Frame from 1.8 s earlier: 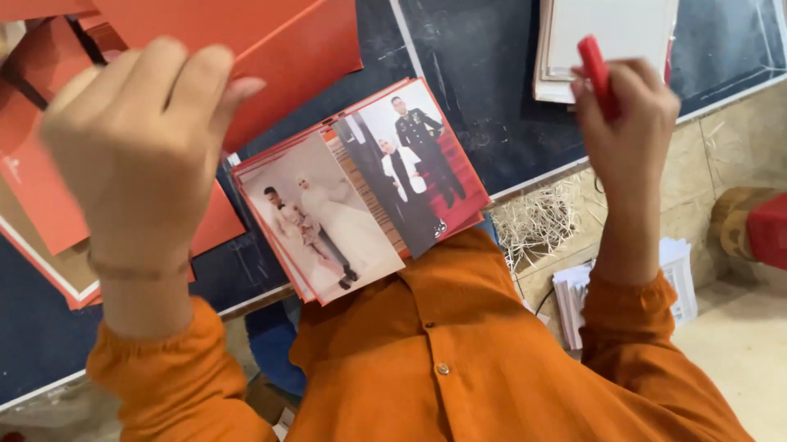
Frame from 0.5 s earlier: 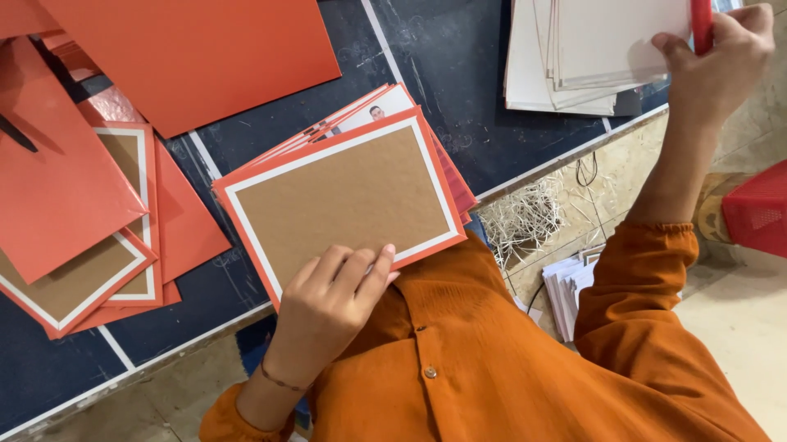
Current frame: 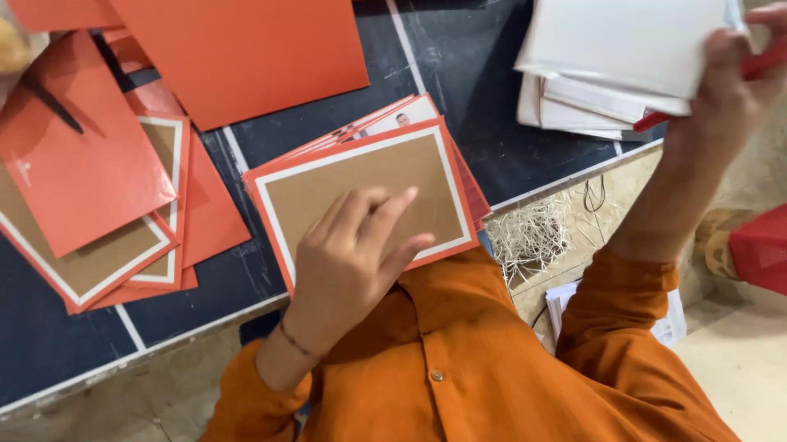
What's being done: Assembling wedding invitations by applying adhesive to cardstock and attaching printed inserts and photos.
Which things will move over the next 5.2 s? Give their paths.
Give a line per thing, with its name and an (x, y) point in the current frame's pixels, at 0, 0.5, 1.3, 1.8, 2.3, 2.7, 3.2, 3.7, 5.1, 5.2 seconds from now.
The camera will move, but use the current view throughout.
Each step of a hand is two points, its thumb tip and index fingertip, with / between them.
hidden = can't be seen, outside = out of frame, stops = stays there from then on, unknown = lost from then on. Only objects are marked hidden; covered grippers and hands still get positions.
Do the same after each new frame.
red stick-shaped tool: (744, 69) (663, 81) (664, 91) (688, 90) (714, 89) (420, 237) (369, 291) (469, 208) (651, 199) (658, 198)
red cover board with brown inside: (363, 203) (360, 223) stops
folded wedding photo insert: (627, 43) (573, 46) (589, 44) (629, 45) (630, 65) (359, 119) (351, 150) (378, 263) (141, 227) (175, 232)
left hand: (430, 241)/(410, 196) (492, 151)/(488, 113) (553, 95)/(513, 87) (506, 87)/(504, 100) (458, 66)/(473, 112) (363, 136)/(319, 188) (338, 194)/(331, 236) (398, 254)/(394, 215) (140, 301)/(163, 297) (208, 299)/(195, 302)
right hand: (716, 37)/(743, 26) (621, 62)/(650, 41) (651, 72)/(663, 40) unknown

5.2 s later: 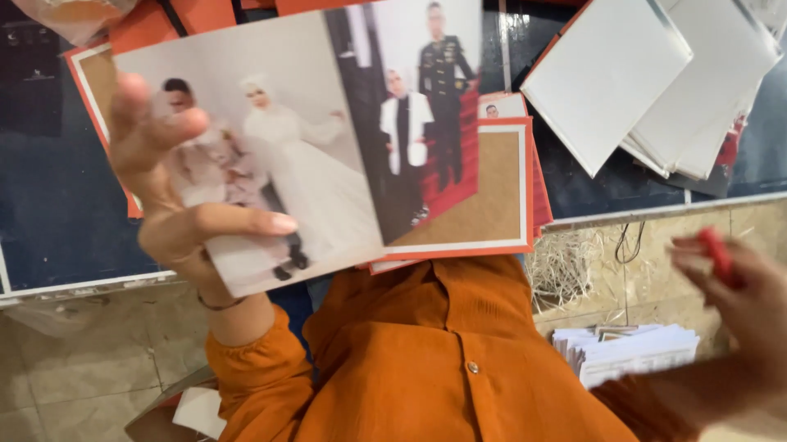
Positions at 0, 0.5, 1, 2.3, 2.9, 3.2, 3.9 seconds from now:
red stick-shaped tool: (718, 255) (708, 291) (692, 182) (537, 164) (539, 161) stops
red cover board with brown inside: (473, 209) (429, 191) (416, 154) stops
folded wedding photo insert: (326, 141) (601, 332) (509, 213) (431, 182) (432, 180) (430, 171) (436, 174)
left hand: (301, 224)/(286, 224) (435, 233)/(433, 173) (388, 231)/(397, 216) (347, 222)/(337, 253) (349, 215)/(341, 245) (356, 193)/(343, 226) (365, 196)/(349, 228)
right hand: (674, 268)/(673, 249) (729, 305)/(715, 274) (630, 175)/(668, 155) (518, 146)/(518, 118) (518, 142)/(519, 118) stops

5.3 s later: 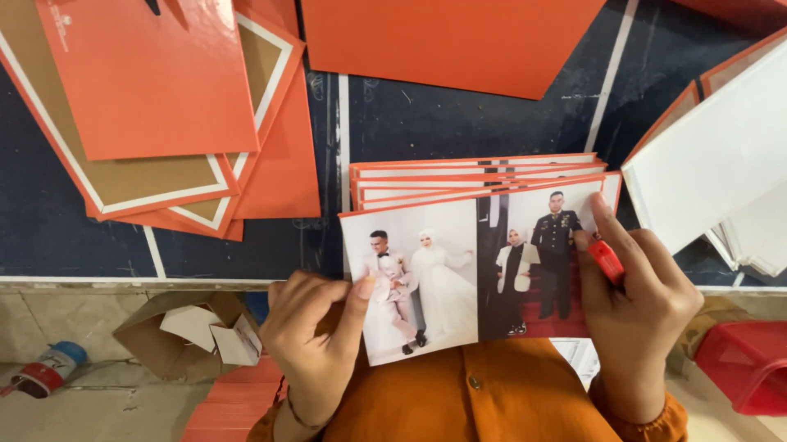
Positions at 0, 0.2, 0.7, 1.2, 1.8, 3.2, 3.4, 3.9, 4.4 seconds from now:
red stick-shaped tool: (606, 260) (608, 258) (617, 259) (613, 258) (577, 282) outside outside (601, 306) (609, 299)
folded wedding photo insert: (477, 270) (476, 272) (476, 273) (476, 274) (481, 297) (486, 394) (494, 370) (474, 281) (479, 265)
left hand: (372, 279)/(357, 306) (372, 281)/(359, 307) (369, 280)/(355, 310) (375, 277)/(353, 306) (397, 307)/(386, 314) (366, 316)/(368, 316) (356, 359)/(342, 351) (349, 289)/(337, 312) (359, 267)/(350, 293)
right hand: (589, 226)/(600, 202) (589, 226)/(601, 201) (586, 223)/(603, 197) (592, 225)/(605, 198) (589, 241)/(603, 220) outside (642, 384)/(684, 354) (596, 262)/(619, 228) (598, 249)/(615, 220)

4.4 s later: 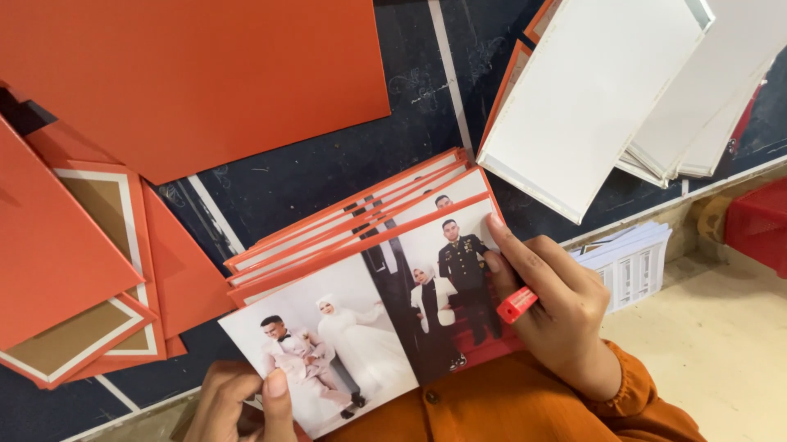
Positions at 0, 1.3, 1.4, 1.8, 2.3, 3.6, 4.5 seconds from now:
red stick-shaped tool: (519, 303) (531, 283) (532, 282) (535, 279) (517, 290) (572, 292) (545, 272)
left hand: (274, 364)/(280, 388) (277, 360)/(284, 383) (276, 360)/(285, 382) (272, 358)/(282, 381) (285, 345)/(285, 378) (280, 335)/(281, 370) (282, 343)/(277, 373)
right hand: (496, 253)/(496, 222) (499, 236)/(497, 215) (498, 237)/(497, 215) (496, 236)/(496, 213) (501, 247)/(493, 218) (517, 308)/(507, 260) (508, 302)/(532, 314)

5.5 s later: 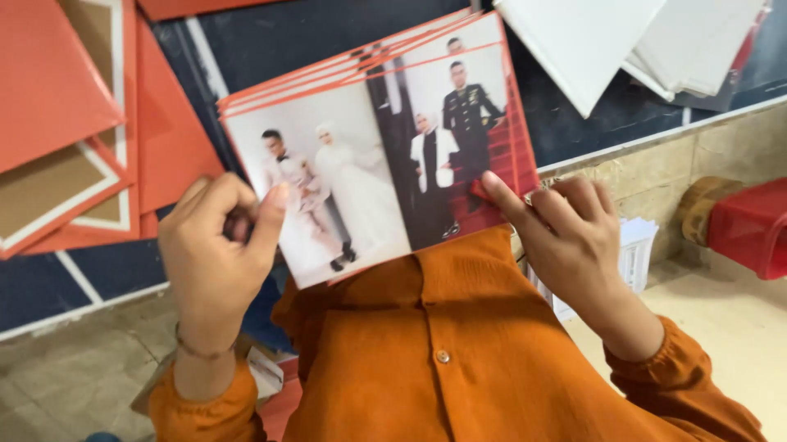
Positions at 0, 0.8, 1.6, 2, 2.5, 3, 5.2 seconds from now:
red stick-shaped tool: (504, 196) (367, 195) (400, 228) (741, 156) (319, 180) (313, 153) (644, 81)
folded wedding photo insert: (387, 166) (384, 164) (383, 188) (444, 168) (405, 181) (406, 154) (397, 158)
left hand: (280, 184)/(242, 234) (315, 262)/(295, 249) (310, 244)/(305, 208) (450, 210)/(443, 188) (415, 336)/(311, 309) (327, 259)/(241, 253) unknown
right hand: (510, 184)/(492, 163) (425, 169)/(348, 173) (377, 288)/(403, 182) (662, 165)/(736, 123) (368, 193)/(326, 165) (378, 164)/(332, 132) (585, 89)/(606, 74)

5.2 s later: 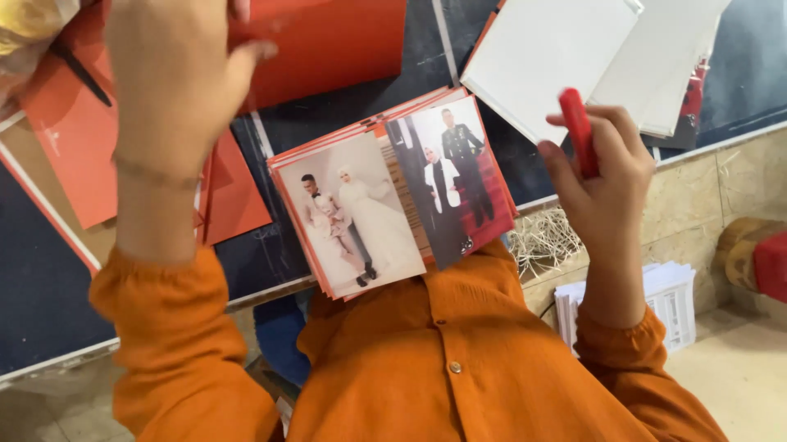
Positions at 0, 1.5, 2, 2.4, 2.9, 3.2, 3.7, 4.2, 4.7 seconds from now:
red stick-shaped tool: (579, 133) (414, 315) (670, 254) (679, 237) (688, 220) (567, 203) (642, 228) (552, 192) (493, 172)
folded wedding photo insert: (547, 55) (453, 183) (402, 203) (136, 174) (249, 227) (389, 284) (473, 295) (390, 201) (385, 177)
red cover board with brown inside: hidden (359, 235) (359, 235) (359, 235) (359, 235) (359, 235) (387, 196) (377, 176) (377, 176)
right hand: (537, 141)/(551, 129) (427, 278)/(431, 286) (727, 230)/(753, 230) unknown

